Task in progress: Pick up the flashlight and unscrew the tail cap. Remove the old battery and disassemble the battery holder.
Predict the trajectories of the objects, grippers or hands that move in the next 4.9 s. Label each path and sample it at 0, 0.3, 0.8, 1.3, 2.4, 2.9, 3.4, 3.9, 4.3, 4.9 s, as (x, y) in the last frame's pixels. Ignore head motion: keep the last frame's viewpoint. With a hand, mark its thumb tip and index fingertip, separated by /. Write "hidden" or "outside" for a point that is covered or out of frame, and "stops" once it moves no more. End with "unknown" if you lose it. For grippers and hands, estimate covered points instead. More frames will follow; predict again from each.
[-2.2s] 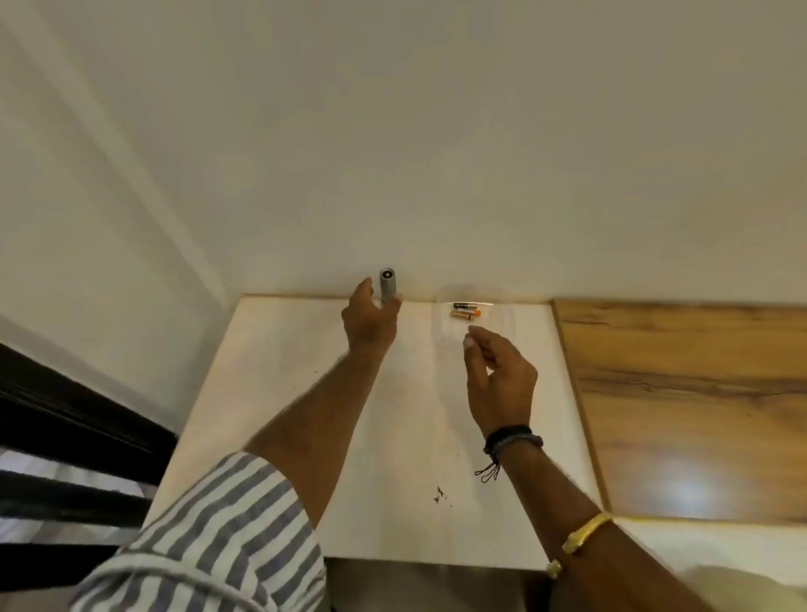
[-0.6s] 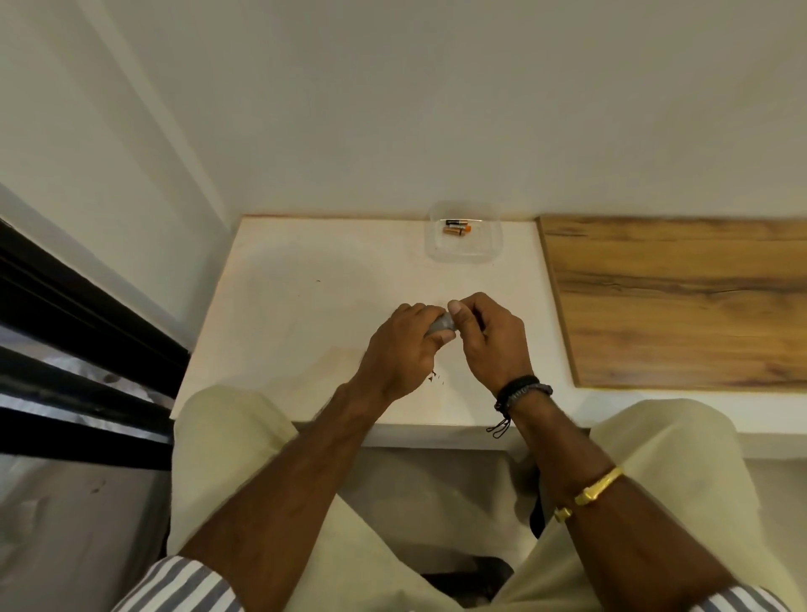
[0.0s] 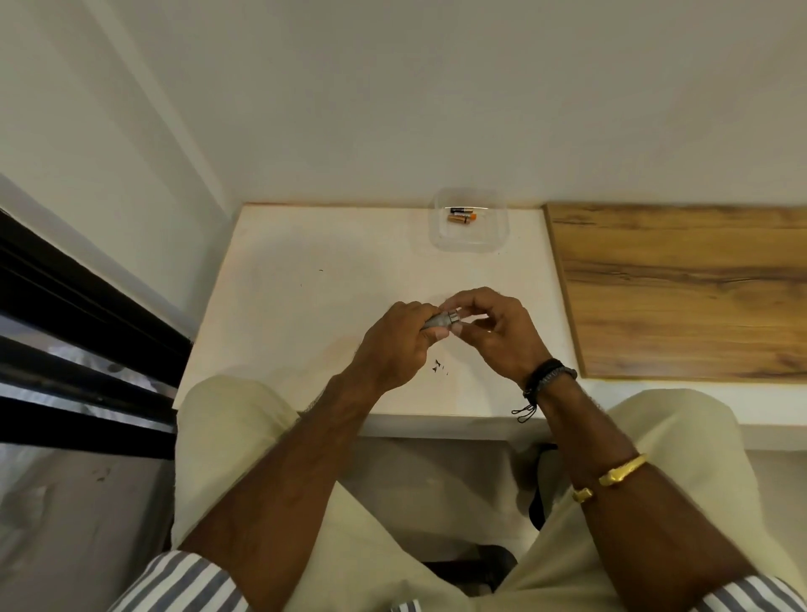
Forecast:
gray flashlight body: (435, 322) (440, 330) (434, 328) (431, 336) (431, 339) (430, 327) (435, 329) (444, 336) (413, 305) (410, 304)
gray flashlight tail cap: (454, 317) (456, 329) (460, 324) (453, 334) (458, 336) (484, 320) (499, 331) (500, 327) hidden hidden
black battery holder: hidden hidden hidden hidden hidden hidden hidden (459, 340) (471, 324) (470, 321)
left hand: (442, 325)/(439, 319) (445, 333)/(443, 325) (436, 341)/(436, 318) (434, 347)/(435, 330) (432, 351)/(433, 334) (429, 339)/(428, 321) (431, 342)/(434, 324) (424, 332)/(439, 326) (415, 317)/(409, 294) (415, 313)/(407, 292)
right hand: (450, 322)/(446, 308) (457, 315)/(461, 330) (453, 334)/(454, 309) (449, 325)/(457, 314) (463, 348)/(455, 323) (483, 320)/(483, 302) (491, 332)/(501, 323) (464, 331)/(444, 330) (479, 324)/(473, 319) (479, 329)/(475, 321)

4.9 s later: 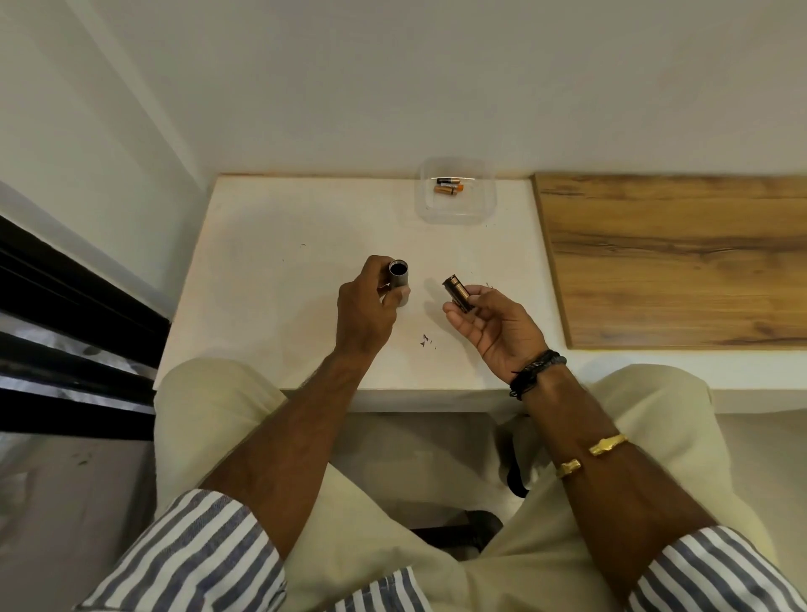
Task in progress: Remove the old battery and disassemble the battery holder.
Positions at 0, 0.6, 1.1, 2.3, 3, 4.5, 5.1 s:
black battery holder: (459, 294) (450, 289) (434, 311) (436, 308) (441, 311) (444, 315) (452, 320)
copper AAA battery: (459, 289) (454, 286) hidden hidden (477, 290) hidden hidden
left hand: (403, 287)/(395, 266) (409, 273)/(403, 255) (436, 322)/(436, 298) (440, 313)/(437, 293) (438, 308)/(434, 298) (442, 315)/(447, 294) (447, 321)/(462, 296)
right hand: (468, 302)/(464, 294) (461, 296)/(455, 286) (445, 313)/(437, 311) (446, 305)/(439, 309) (488, 288)/(487, 286) (455, 309)/(452, 297) (455, 318)/(453, 303)

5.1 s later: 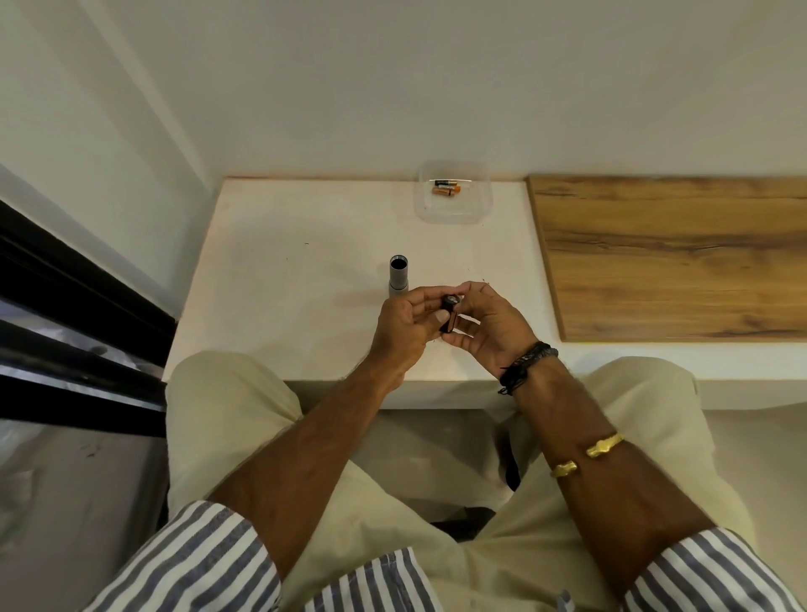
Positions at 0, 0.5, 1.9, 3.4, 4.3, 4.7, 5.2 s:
black battery holder: (449, 312) (439, 303) (438, 308) (437, 305) (434, 301) (444, 297) (435, 294)
copper AAA battery: (453, 319) hidden (499, 295) hidden hidden hidden (499, 297)
copper AAA battery: hidden hidden (442, 305) hidden hidden hidden (515, 291)
left hand: (444, 313)/(458, 288) (437, 303)/(437, 286) (433, 307)/(440, 292) (433, 305)/(438, 296) (436, 302)/(432, 295) (437, 300)/(434, 299) (435, 307)/(432, 292)
right hand: (452, 310)/(450, 296) (450, 294)/(448, 290) (504, 289)/(507, 289) (445, 306)/(447, 303) (439, 301)/(440, 300) (453, 315)/(451, 304) (515, 298)/(519, 288)

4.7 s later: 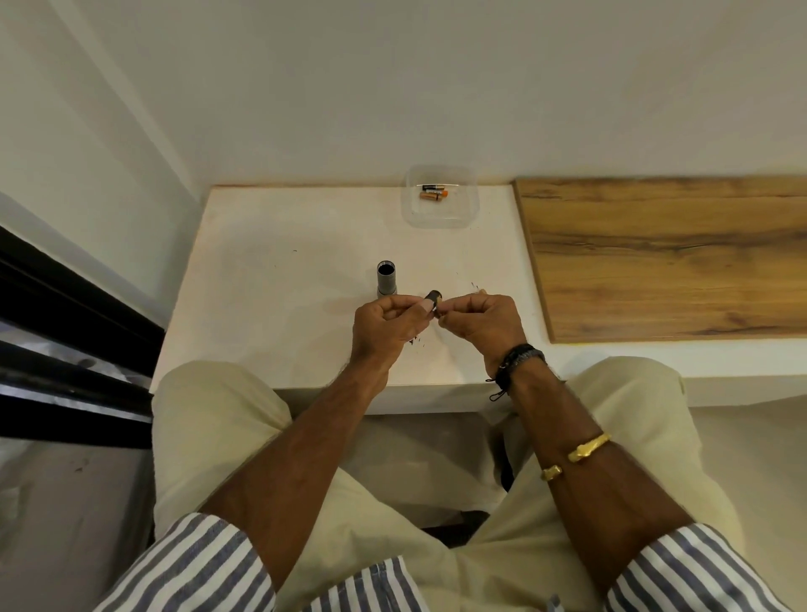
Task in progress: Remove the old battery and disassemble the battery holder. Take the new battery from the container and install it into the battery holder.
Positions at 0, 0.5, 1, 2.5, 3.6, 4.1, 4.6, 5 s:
black battery holder: (432, 302) (423, 299) (429, 296) (355, 229) (390, 275) (401, 279) (351, 251) (344, 247)
copper battery with dark band: (430, 197) (430, 197) (430, 197) hidden (404, 280) (404, 276) (343, 246) (336, 240)
left hand: (426, 305)/(422, 304) (423, 312)/(421, 297) (428, 309)/(427, 285) (346, 232)/(353, 220) (389, 274)/(387, 255) (397, 283)/(400, 256) (349, 248)/(349, 238) (339, 244)/(346, 238)
right hand: (442, 319)/(439, 309) (504, 301)/(508, 291) (500, 306)/(499, 295) (433, 186)/(423, 188) (416, 290)/(403, 270) (409, 302)/(410, 293) (438, 214)/(437, 206) (440, 188)/(429, 183)

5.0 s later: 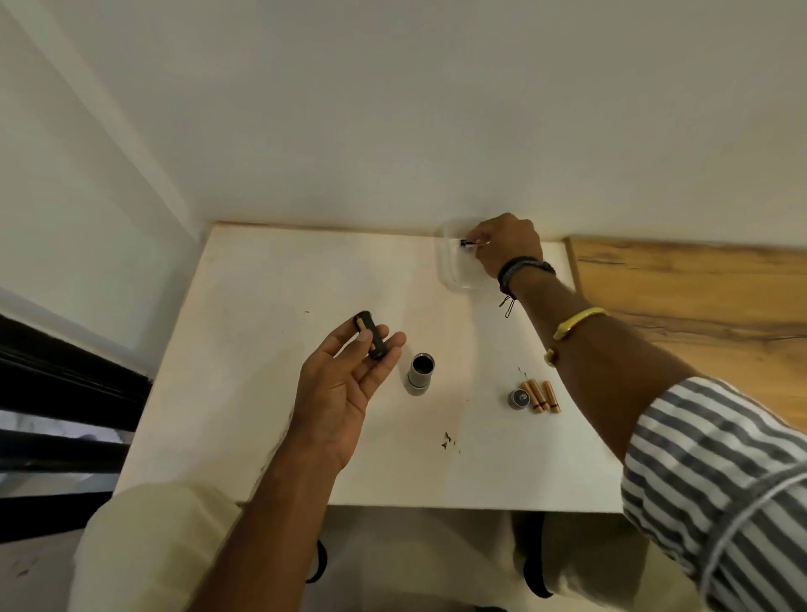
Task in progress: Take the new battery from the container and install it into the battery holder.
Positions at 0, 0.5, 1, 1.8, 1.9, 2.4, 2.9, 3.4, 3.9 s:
black battery holder: (371, 334) (371, 336) (405, 362) (430, 395) (433, 399) (444, 413) (428, 394) (380, 349) (366, 337)
silver and orange battery: (479, 249) (475, 243) (458, 351) (452, 397) (451, 396) (451, 412) (406, 371) (370, 338) (357, 330)
left hand: (366, 334)/(374, 319) (366, 337)/(375, 321) (397, 363)/(401, 334) (421, 398)/(435, 373) (426, 400)/(437, 374) (440, 409)/(450, 382) (425, 392)/(439, 371) (373, 344)/(390, 334) (355, 333)/(373, 323)
right hand: (483, 245)/(469, 238) (485, 245)/(468, 237) (462, 351)/(455, 324) (471, 400)/(459, 380) (469, 399)/(470, 371) (465, 393)/(465, 382) (447, 400)/(437, 371) (491, 281)/(483, 268) (486, 245)/(469, 240)

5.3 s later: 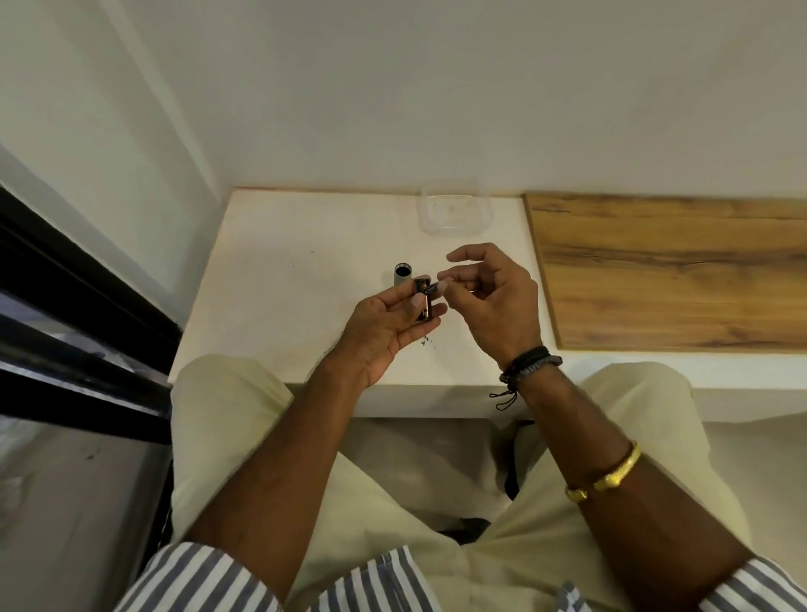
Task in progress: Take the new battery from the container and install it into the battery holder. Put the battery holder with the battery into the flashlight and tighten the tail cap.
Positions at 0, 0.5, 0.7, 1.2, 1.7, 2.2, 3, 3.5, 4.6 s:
gray flashlight body: (402, 275) (402, 275) (402, 275) (402, 275) (402, 275) (402, 277) (416, 294) (426, 305) (432, 309)
gray flashlight tail cap: (481, 308) (481, 308) (481, 308) (481, 308) (481, 308) (481, 308) (481, 308) (481, 308) (459, 290)
black battery holder: (422, 298) (432, 306) (430, 303) (420, 294) (433, 301) (444, 297) (447, 291) hidden hidden
left hand: (421, 298)/(428, 284) (426, 303)/(434, 292) (423, 303)/(431, 290) (416, 298)/(425, 284) (422, 300)/(425, 301) (412, 280)/(396, 260) (419, 302)/(417, 279) (426, 313)/(424, 292) (436, 319)/(427, 297)
right hand: (446, 281)/(451, 261) (443, 281)/(446, 278) (440, 289)/(438, 283) (430, 300)/(429, 277) (431, 303)/(443, 287) (447, 295)/(451, 279) (450, 296)/(454, 277) (490, 284)/(490, 283) (462, 288)/(459, 285)

